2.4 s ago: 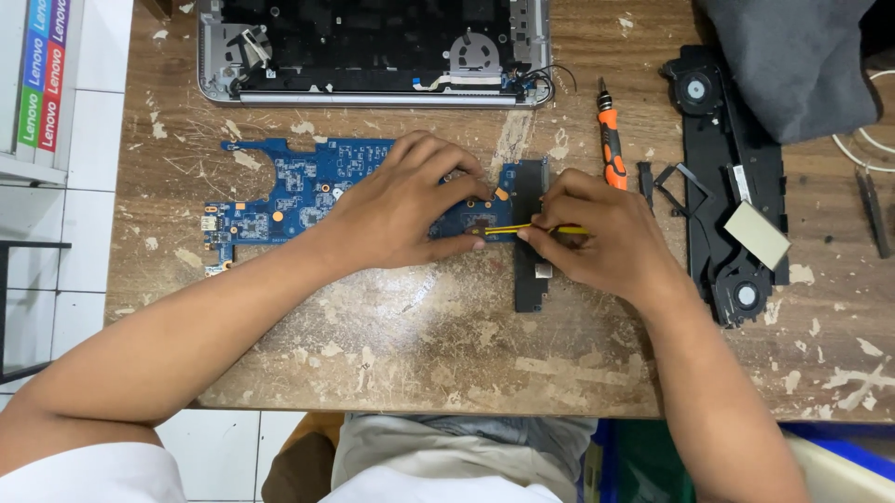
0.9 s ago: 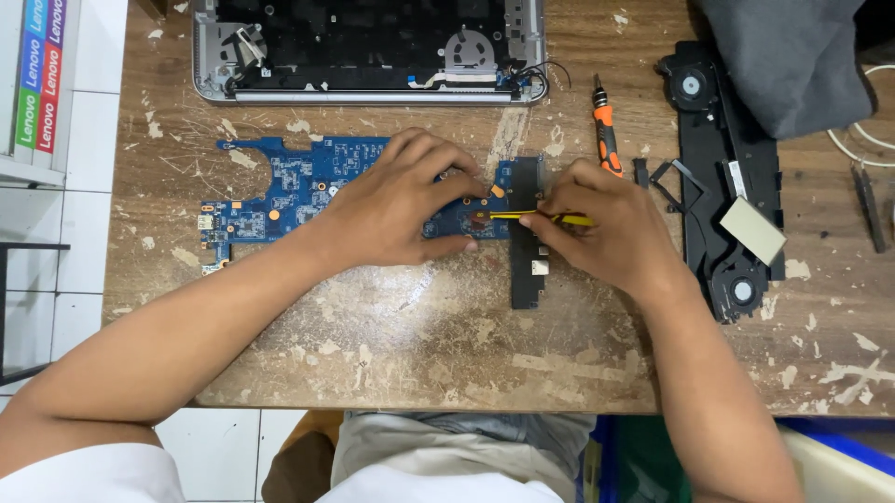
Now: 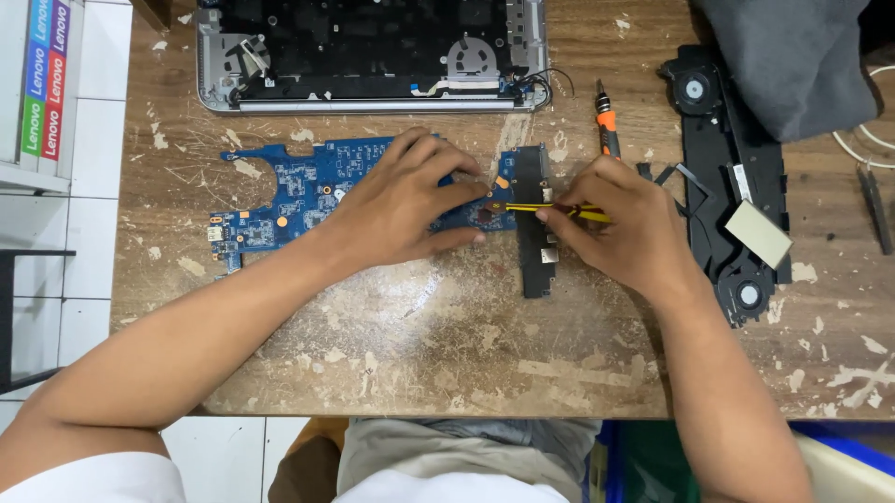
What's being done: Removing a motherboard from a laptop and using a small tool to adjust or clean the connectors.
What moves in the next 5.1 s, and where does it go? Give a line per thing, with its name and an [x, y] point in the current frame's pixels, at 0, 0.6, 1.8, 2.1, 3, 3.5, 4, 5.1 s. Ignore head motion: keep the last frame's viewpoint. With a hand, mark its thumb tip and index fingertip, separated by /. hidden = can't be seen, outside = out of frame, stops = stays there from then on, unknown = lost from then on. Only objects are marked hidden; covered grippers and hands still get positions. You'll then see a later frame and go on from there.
small yellow-handled brush: [564, 210] [568, 221] [565, 223] [543, 220] [537, 217] [522, 190] [533, 217] [547, 197]
right hand: [546, 212]/[559, 207] [546, 224]/[561, 225] [548, 228]/[559, 229] [528, 216]/[539, 224] [513, 211]/[532, 218] [521, 189]/[539, 200] [517, 211]/[538, 220] [535, 198]/[556, 201]

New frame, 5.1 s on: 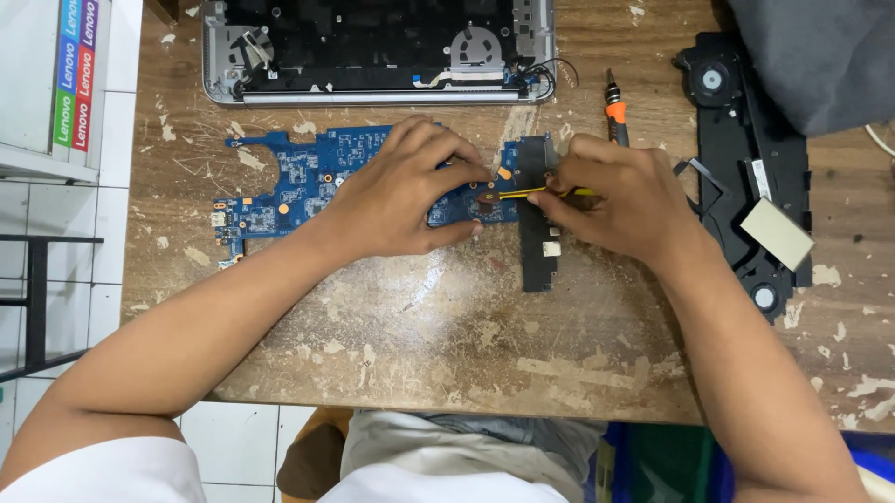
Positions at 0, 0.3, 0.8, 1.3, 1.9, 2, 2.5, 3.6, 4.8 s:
small yellow-handled brush: [552, 191] [559, 191] [562, 191] [566, 191] [514, 193] [524, 191] [530, 191] [567, 202] [556, 196]
right hand: [540, 193]/[562, 196] [547, 195]/[566, 197] [549, 200]/[569, 199] [550, 194]/[573, 195] [512, 187]/[532, 199] [520, 186]/[539, 197] [525, 189]/[544, 199] [549, 206]/[572, 207] [543, 198]/[563, 200]

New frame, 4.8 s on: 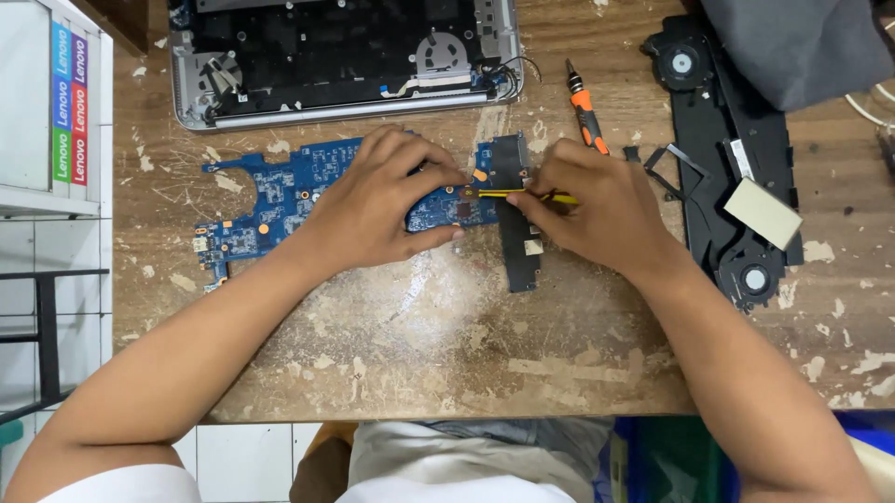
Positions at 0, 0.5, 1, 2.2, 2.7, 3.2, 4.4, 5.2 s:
small yellow-handled brush: [536, 194] [544, 212] [535, 203] [571, 196] [571, 196] [571, 196] hidden hidden
gray cloth with black and yellow trim: [793, 42] [793, 42] [793, 42] [867, 29] [867, 6] [862, 142] [561, 162] [581, 164]
left hand: [457, 233]/[459, 186] [454, 231]/[458, 186] [460, 233]/[464, 192] [470, 237]/[478, 202] [457, 235]/[460, 204] [455, 227]/[452, 201] [456, 233]/[438, 211] [452, 232]/[431, 213]
right hand: [520, 197]/[540, 198] [528, 213]/[551, 211] [522, 203]/[539, 204] [761, 111]/[821, 110] outside outside [479, 206]/[479, 217] [483, 206]/[474, 216]

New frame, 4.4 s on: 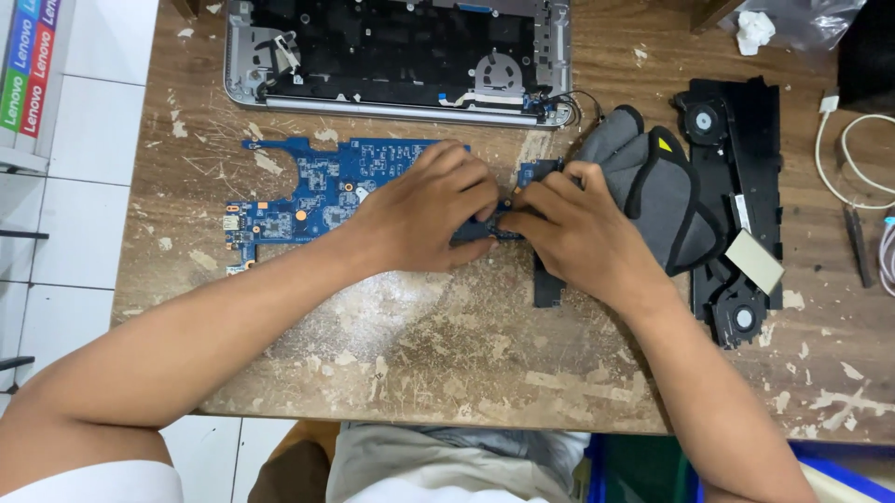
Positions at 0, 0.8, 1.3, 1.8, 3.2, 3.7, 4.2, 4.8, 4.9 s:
gray cloth with black and yellow trim: [636, 193] [647, 196] [647, 199] [666, 199] [686, 201] [689, 212] [712, 215] [700, 210] [702, 208]
left hand: [488, 244]/[474, 220] [483, 243]/[468, 221] [483, 243]/[468, 222] [487, 242]/[474, 220] [486, 245]/[532, 219] stops
right hand: [518, 221]/[515, 232] [521, 222]/[510, 230] [518, 222]/[510, 231] [530, 199]/[528, 203] [555, 172]/[543, 176] [554, 183]/[554, 182] [603, 155]/[603, 150] [556, 175]/[552, 174] [549, 187]/[553, 191]

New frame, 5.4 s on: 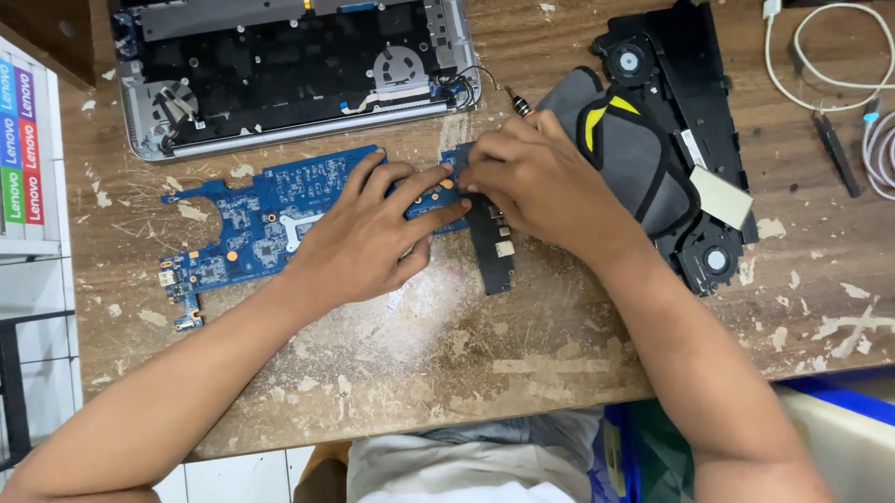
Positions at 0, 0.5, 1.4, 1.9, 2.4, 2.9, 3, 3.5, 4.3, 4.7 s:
gray cloth with black and yellow trim: [618, 156] [615, 159] [638, 176] [637, 180] [641, 179] [627, 186] [627, 186] [632, 188] [634, 203] [631, 204]
right hand: [476, 185]/[461, 183] [486, 189]/[469, 192] [502, 205]/[496, 204] [498, 206]/[500, 205] [506, 192]/[503, 187] [483, 217]/[479, 211] [478, 205]/[476, 200] [498, 216]/[486, 203] [504, 291]/[489, 291] [501, 287]/[485, 286]

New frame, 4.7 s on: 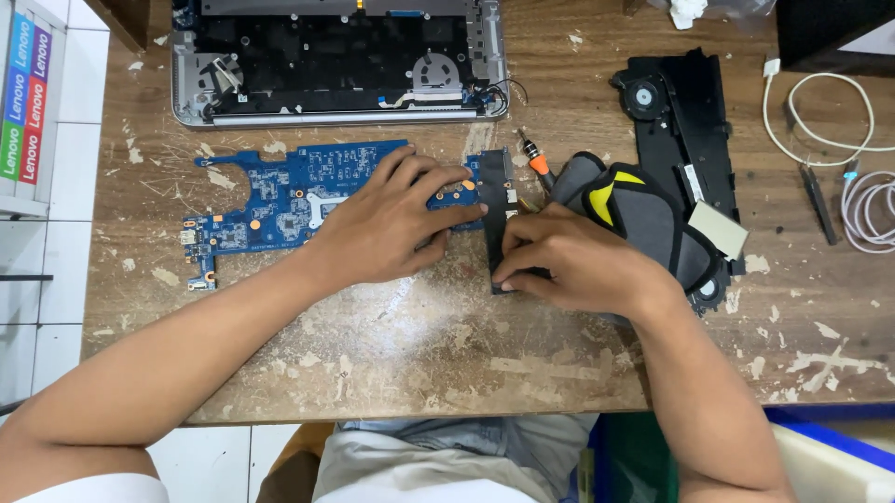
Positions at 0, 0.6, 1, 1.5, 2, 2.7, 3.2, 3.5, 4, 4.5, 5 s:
right hand: [508, 288]/[493, 286] [514, 296]/[496, 293] [513, 296]/[499, 295] [521, 285]/[506, 284] [508, 290]/[496, 289] [518, 258]/[507, 254] [524, 276]/[506, 276] [512, 280]/[496, 272] [505, 255]/[499, 247] [496, 237]/[491, 225] [495, 227]/[491, 220]

